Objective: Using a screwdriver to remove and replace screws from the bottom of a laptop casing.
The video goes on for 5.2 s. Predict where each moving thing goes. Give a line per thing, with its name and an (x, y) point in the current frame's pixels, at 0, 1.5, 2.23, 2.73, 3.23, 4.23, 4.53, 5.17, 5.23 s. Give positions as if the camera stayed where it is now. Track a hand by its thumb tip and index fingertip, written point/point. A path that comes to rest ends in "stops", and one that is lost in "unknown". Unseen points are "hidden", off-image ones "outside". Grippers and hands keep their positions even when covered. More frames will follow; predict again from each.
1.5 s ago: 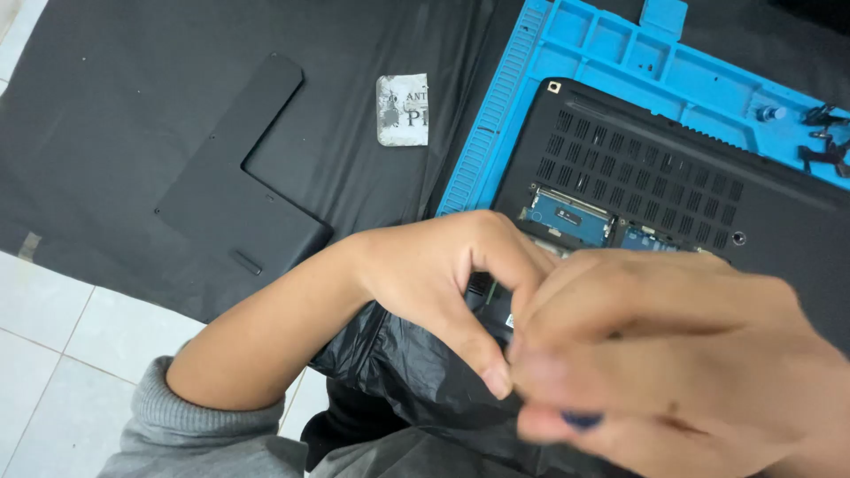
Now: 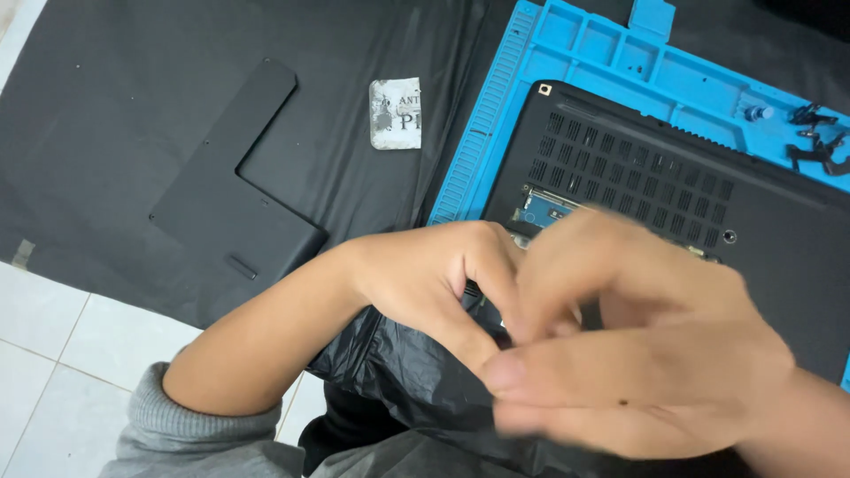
black precision screwdriver with blue cap and blue tape on the shaft: hidden (540, 308) (620, 199) (696, 161) (789, 106) outside (819, 33) (630, 177) (625, 163)
left hand: (495, 384)/(539, 358) (508, 388)/(545, 314) (463, 328)/(462, 307) (510, 283)/(497, 265) (701, 106)/(700, 84) (659, 60)/(695, 12) (591, 123)/(612, 86) (543, 135)/(557, 112) (541, 133)/(555, 110)
right hand: (524, 350)/(508, 313) (538, 315)/(552, 250) (690, 174)/(764, 41) (788, 146)/(765, 124) unknown

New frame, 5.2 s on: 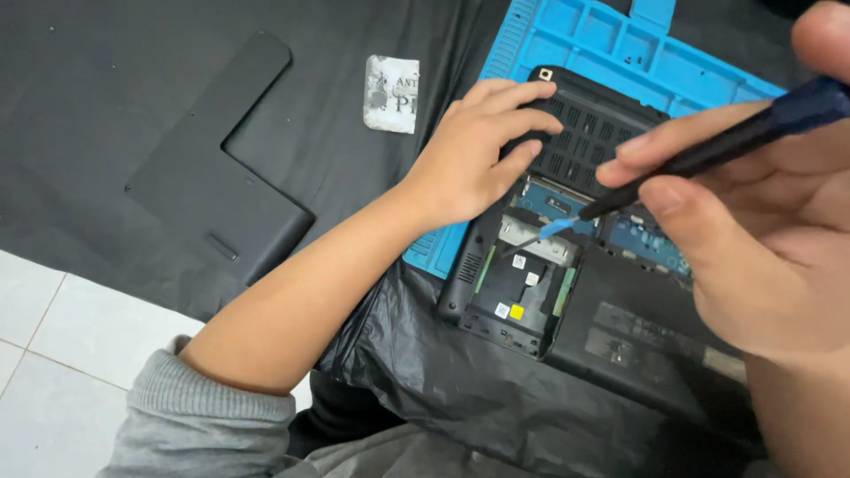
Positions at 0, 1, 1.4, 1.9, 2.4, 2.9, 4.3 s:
black precision screwdriver with blue cap and blue tape on the shaft: (624, 197) (519, 231) (551, 223) (607, 276) (606, 289) (599, 291) (536, 255)
left hand: (537, 152)/(553, 129) (525, 161)/(537, 155) (526, 252)/(558, 236) (526, 282)/(531, 275) (519, 279)/(541, 265) (510, 282)/(516, 263) (512, 288)/(500, 246)
right hand: (668, 191)/(776, 63) (533, 242)/(554, 189) (557, 202)/(576, 159) (556, 253)/(560, 215) (540, 292)/(567, 232) (547, 306)/(557, 261) (530, 266)/(543, 199)

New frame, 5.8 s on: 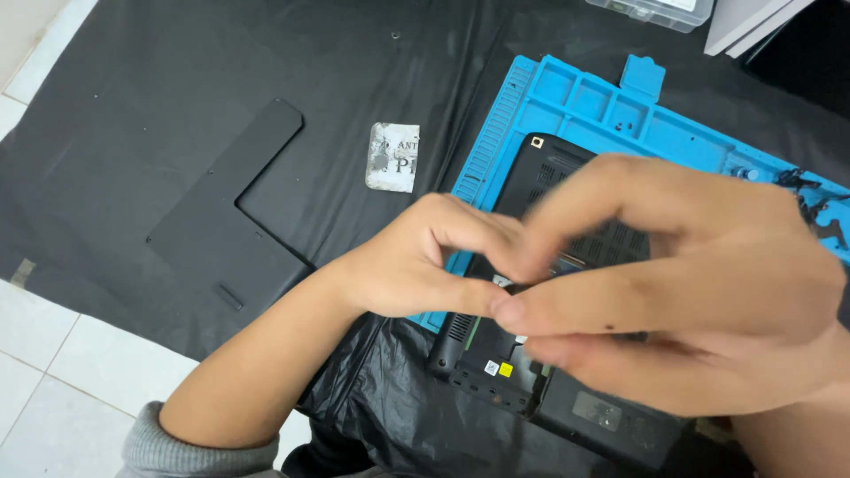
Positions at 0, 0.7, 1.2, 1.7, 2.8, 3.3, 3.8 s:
black precision screwdriver with blue cap and blue tape on the shaft: hidden hidden hidden (524, 295) (531, 265) (696, 161) (808, 92)
left hand: (509, 317)/(527, 299) (498, 311)/(516, 296) (499, 320)/(514, 282) (490, 312)/(525, 294) (479, 250)/(513, 243) (511, 275)/(527, 248) (555, 233)/(550, 226)
right hand: (539, 314)/(515, 294) (545, 308)/(518, 280) (545, 314)/(510, 289) (526, 309)/(497, 258) (550, 269)/(534, 215) outside/(814, 124) outside

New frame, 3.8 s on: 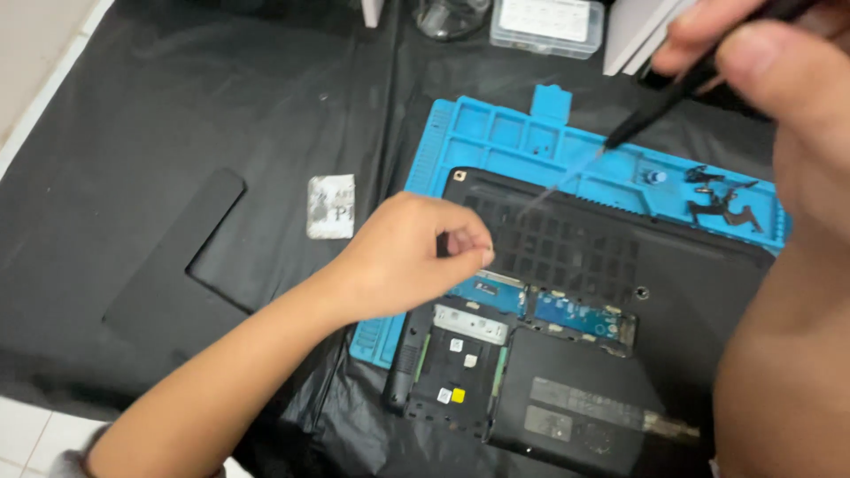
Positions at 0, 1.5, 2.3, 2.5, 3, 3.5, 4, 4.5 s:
black precision screwdriver with blue cap and blue tape on the shaft: (644, 117) (552, 115) (479, 109) (477, 116) (500, 77) (510, 89) (509, 74) (498, 89)
left hand: (486, 256)/(483, 251) (464, 183)/(474, 157) (463, 195)/(467, 169) (464, 191)/(466, 165) (443, 160)/(446, 127) (504, 101)/(519, 73) (518, 98)/(543, 94) (506, 115)/(495, 108)
right hand: (753, 75)/(703, 67) (604, 84)/(603, 52) (486, 61)/(479, 17) (488, 78)/(468, 39) (516, 32)/outside (507, 55)/outside (515, 54)/outside (505, 61)/outside

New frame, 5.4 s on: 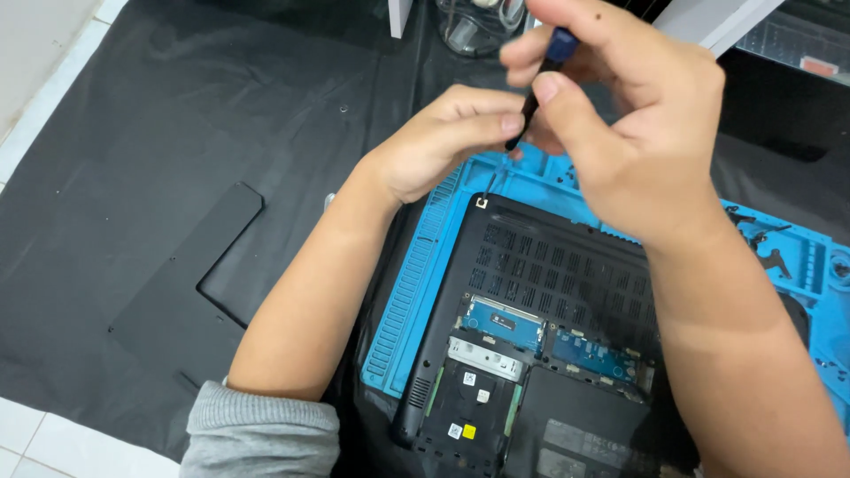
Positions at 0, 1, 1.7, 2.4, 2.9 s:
black precision screwdriver with blue cap and blue tape on the shaft: (525, 117) (525, 122) (522, 120) (520, 134) (520, 125)
left hand: (523, 135)/(546, 137) (517, 130)/(538, 127) (517, 143)/(538, 126) (522, 153)/(529, 138) (521, 158)/(543, 114)
right hand: (537, 82)/(534, 16) (532, 81)/(536, 10) (523, 89)/(527, 19) (532, 97)/(533, 27) (547, 99)/(533, 69)

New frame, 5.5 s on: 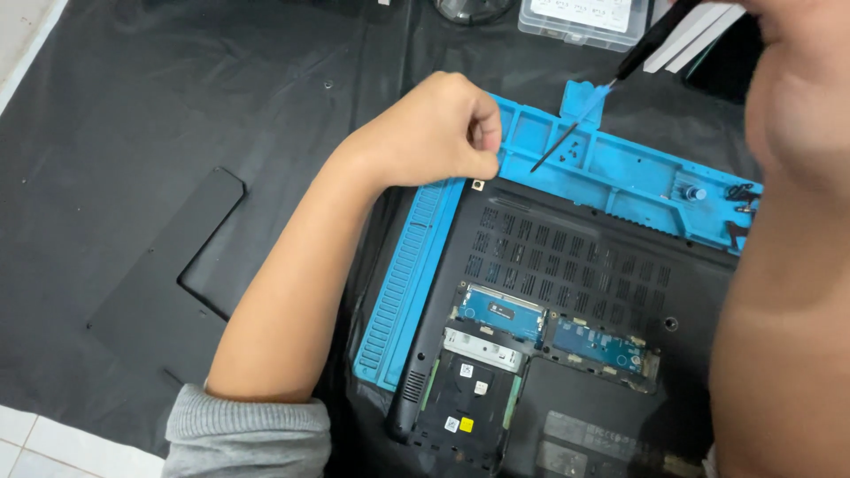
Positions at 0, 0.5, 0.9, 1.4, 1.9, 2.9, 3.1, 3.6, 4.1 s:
black precision screwdriver with blue cap and blue tape on the shaft: hidden hidden hidden (631, 125) (632, 131) (689, 142) (670, 151) (656, 153) (655, 148)
left hand: (486, 165)/(482, 157) (525, 145)/(533, 138) (556, 165)/(555, 151) (558, 164)/(541, 155) (557, 162)/(537, 153) (542, 156)/(538, 154) stops

